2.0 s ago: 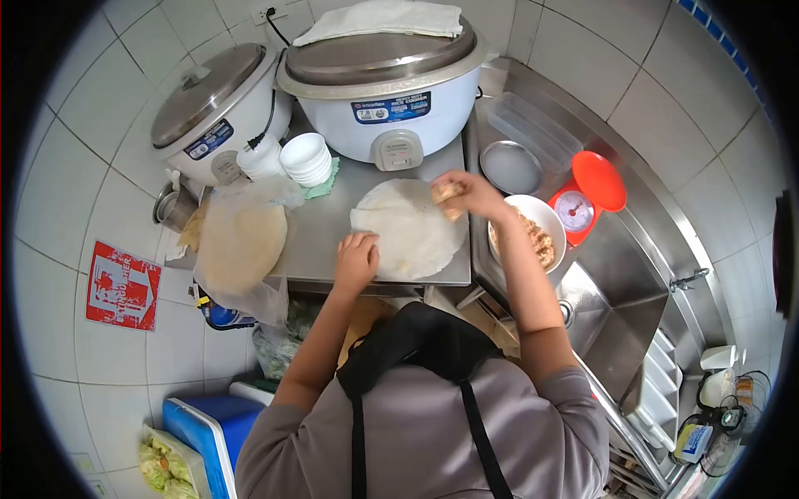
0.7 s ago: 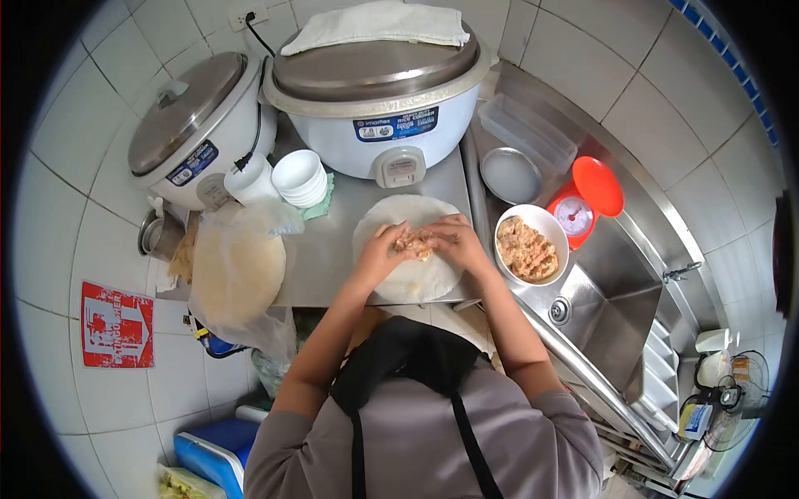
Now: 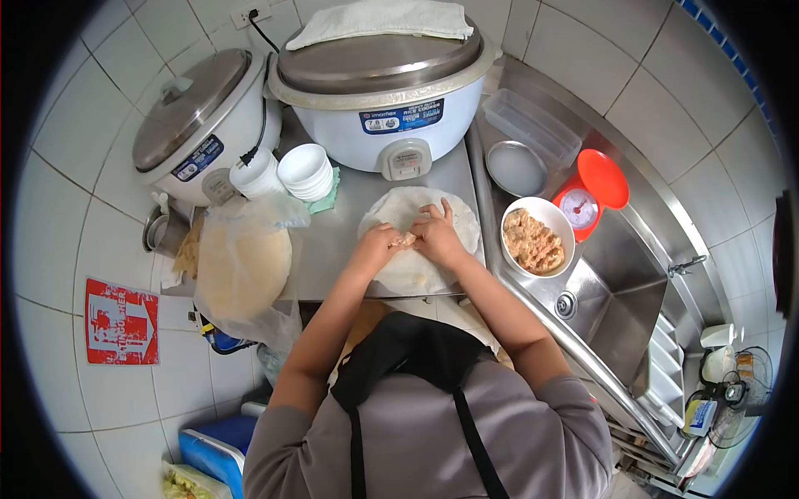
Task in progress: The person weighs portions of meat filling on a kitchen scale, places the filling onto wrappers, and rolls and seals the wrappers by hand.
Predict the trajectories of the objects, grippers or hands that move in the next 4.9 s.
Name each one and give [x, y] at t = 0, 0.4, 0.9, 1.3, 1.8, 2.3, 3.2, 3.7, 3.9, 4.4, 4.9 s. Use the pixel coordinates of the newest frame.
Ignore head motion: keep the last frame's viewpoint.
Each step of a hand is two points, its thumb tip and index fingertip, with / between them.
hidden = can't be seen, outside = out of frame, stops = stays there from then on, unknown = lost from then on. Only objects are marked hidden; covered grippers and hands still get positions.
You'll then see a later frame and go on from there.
portion of meat filling: [406, 240] [394, 244] [395, 243] [417, 238] [420, 244] [419, 242] [433, 240] [430, 243] [436, 241] [408, 244] [396, 248]
left hand: [403, 251]/[401, 237] [392, 254]/[390, 239] [390, 247]/[388, 233] [412, 246]/[409, 235] [412, 248]/[416, 235] [417, 250]/[416, 236] [444, 244]/[443, 226] [454, 248]/[452, 231] [449, 246]/[446, 224] [401, 254]/[398, 238] [381, 259]/[381, 243]
right hand: [414, 247]/[411, 234] [398, 252]/[395, 239] [405, 251]/[407, 242] [429, 250]/[426, 233] [425, 258]/[426, 239] [421, 249]/[422, 239] [450, 248]/[450, 235] [462, 246]/[458, 231] [460, 246]/[457, 227] [419, 252]/[419, 240] [391, 256]/[393, 245]

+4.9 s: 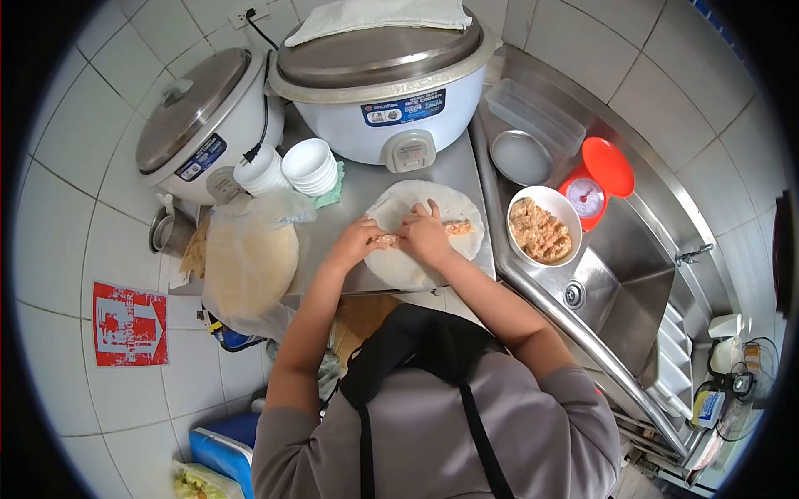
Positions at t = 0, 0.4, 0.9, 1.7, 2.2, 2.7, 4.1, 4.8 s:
round white spring roll wrapper: [423, 235] [423, 235] [423, 235] [423, 235] [422, 232] [425, 218] stops
portion of meat filling: [402, 240] [405, 237] [414, 236] [421, 235] [421, 234] hidden hidden hidden
left hand: [387, 251]/[387, 236] [385, 249]/[381, 236] [389, 251]/[385, 225] [399, 255]/[394, 226] [427, 288]/[425, 277] [398, 238]/[393, 232] [394, 170]/[416, 193] [412, 196]/[412, 198]
right hand: [397, 248]/[399, 237] [430, 244]/[427, 231] [445, 242]/[444, 219] [456, 241]/[452, 219] [469, 263]/[460, 236] [463, 220]/[452, 216] [389, 248]/[385, 233] [430, 243]/[430, 234]

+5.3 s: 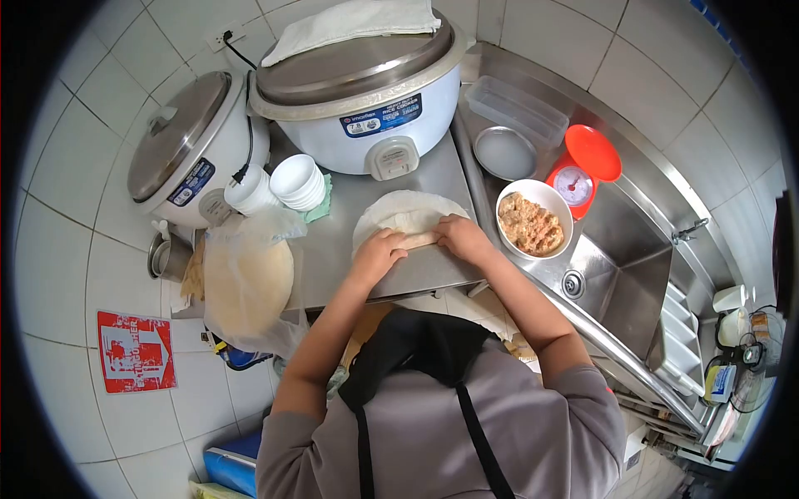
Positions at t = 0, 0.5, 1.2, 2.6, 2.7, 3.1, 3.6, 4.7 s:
round white spring roll wrapper: [413, 227] [410, 235] [418, 240] [408, 240] [409, 240] [401, 236] [413, 231] [386, 245]
left hand: [408, 255]/[404, 237] [397, 266]/[391, 249] [392, 224]/[403, 219] [398, 257]/[398, 242] [404, 259]/[405, 244] [382, 254]/[379, 240] [378, 257]/[372, 243] [375, 260]/[360, 241]
right hand: [441, 244]/[438, 237] [437, 253]/[435, 242] [403, 274]/[396, 261] [412, 246]/[409, 243] [410, 241]/[408, 238] [408, 236]/[408, 230] [504, 159]/[516, 173] [378, 236]/[393, 217]

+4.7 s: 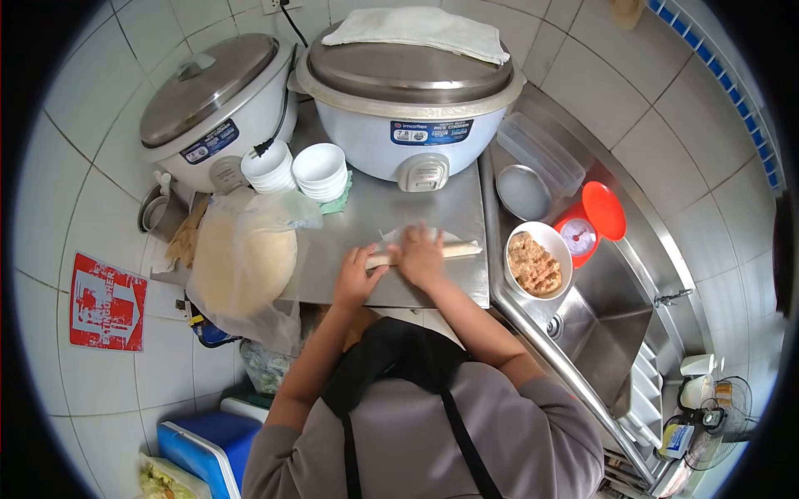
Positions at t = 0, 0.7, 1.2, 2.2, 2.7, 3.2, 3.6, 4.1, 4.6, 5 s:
round white spring roll wrapper: [397, 256] [421, 253] [420, 240] [455, 200] [458, 248] [442, 293] [442, 294] [435, 282] [425, 213] [437, 279]
left hand: [385, 269]/[373, 247] [408, 276]/[412, 262] [413, 253]/[416, 240] [472, 208]/[464, 193] [488, 238]/[481, 240] [466, 287]/[479, 271] [472, 282]/[463, 279] [477, 257]/[467, 254] [341, 140]/[373, 166] [458, 243]/[466, 250]
right hand: [391, 246]/[408, 230] [441, 254]/[441, 249] [426, 236]/[428, 231] [482, 214]/[491, 188] [476, 257]/[472, 242] [485, 279]/[463, 277] [467, 263]/[468, 262] [444, 227]/[437, 210] [449, 253]/[446, 238] [473, 223]/[460, 218]

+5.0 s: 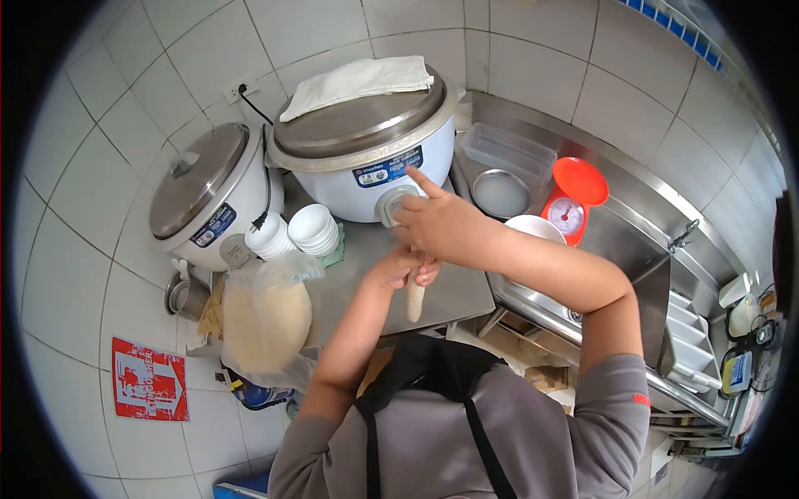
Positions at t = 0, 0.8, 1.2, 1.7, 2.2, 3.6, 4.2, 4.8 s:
round white spring roll wrapper: [416, 287] [411, 256] [415, 289] [406, 289] [396, 270] [397, 253] [391, 251] [399, 278]
left hand: [424, 251]/[439, 257] [432, 248]/[427, 254] [441, 280]/[433, 283] [435, 265]/[432, 244] [406, 230]/[400, 223] [414, 231]/[391, 224] [408, 230]/[385, 213] [408, 232]/[386, 215]
right hand: [428, 230]/[417, 230] [422, 260]/[411, 245] [431, 273]/[411, 273] [407, 254]/[400, 255] [390, 265]/[393, 241] [479, 189]/[461, 176] [394, 239]/[395, 235] [389, 261]/[392, 246]

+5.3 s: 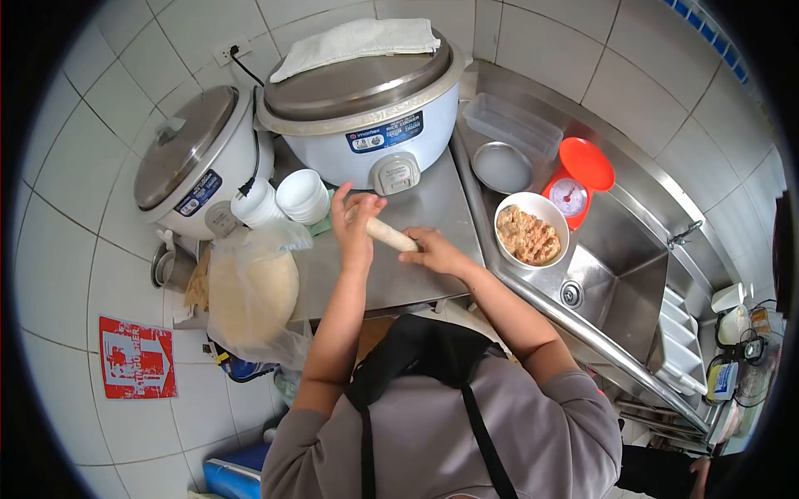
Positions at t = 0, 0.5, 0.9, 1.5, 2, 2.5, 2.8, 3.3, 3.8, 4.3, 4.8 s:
round white spring roll wrapper: [393, 237] [406, 254] [414, 249] [406, 233] [402, 215] [464, 216] [486, 173] [496, 117] [490, 135] hidden hidden
left hand: [367, 196]/[354, 187] [398, 268]/[384, 242] [414, 280]/[399, 245] [379, 251]/[358, 230] [420, 204]/[410, 211] [475, 181]/[462, 193] [449, 174]/[434, 155] [400, 271]/[382, 259] [406, 269]/[388, 257] [320, 272]/[312, 266] [270, 280]/[260, 281]
right hand: [400, 260]/[399, 245] [420, 267]/[421, 242] [429, 275]/[435, 242] [414, 242]/[412, 227] [439, 231]/[437, 207] [477, 203]/[463, 189] [481, 170]/[472, 170] [488, 120]/[491, 112] [484, 130]/[485, 130] [545, 68]/[543, 65] [534, 73]/[527, 63]

